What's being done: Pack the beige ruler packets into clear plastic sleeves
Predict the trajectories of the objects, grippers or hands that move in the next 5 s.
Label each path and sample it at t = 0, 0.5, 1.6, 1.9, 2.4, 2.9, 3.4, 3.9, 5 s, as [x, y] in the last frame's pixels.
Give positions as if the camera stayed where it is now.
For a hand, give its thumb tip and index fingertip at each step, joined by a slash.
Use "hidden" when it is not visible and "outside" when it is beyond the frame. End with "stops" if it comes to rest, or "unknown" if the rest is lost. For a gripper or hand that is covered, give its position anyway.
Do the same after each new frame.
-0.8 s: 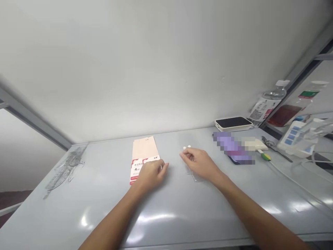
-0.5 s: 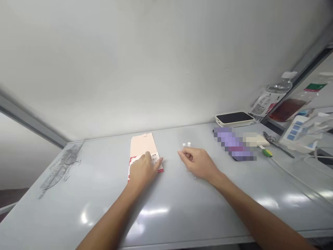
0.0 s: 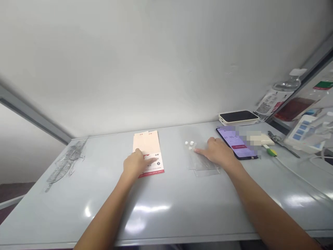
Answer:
beige ruler packet with red and white label: [151, 152] [155, 149] [176, 144] [168, 142] [163, 141] [159, 139] [149, 136] [147, 135] [162, 140]
clear plastic sleeve: [200, 158] [199, 156] [191, 170] [189, 160] [184, 154] [184, 156] [181, 158] [181, 157] [186, 154]
left hand: [155, 159]/[143, 159] [156, 151]/[149, 154] [167, 157]/[169, 157] [162, 151]/[164, 152] [160, 150]/[161, 154] [157, 149]/[159, 149] [150, 146]/[151, 147] [148, 146]/[149, 146] [161, 152]/[163, 150]
right hand: [195, 148]/[208, 147] [198, 146]/[202, 147] [179, 156]/[173, 151] [181, 151]/[179, 151] [176, 157]/[176, 156] [176, 160]/[176, 160] [175, 162]/[175, 161] [175, 159]/[175, 159] [174, 157]/[173, 152]

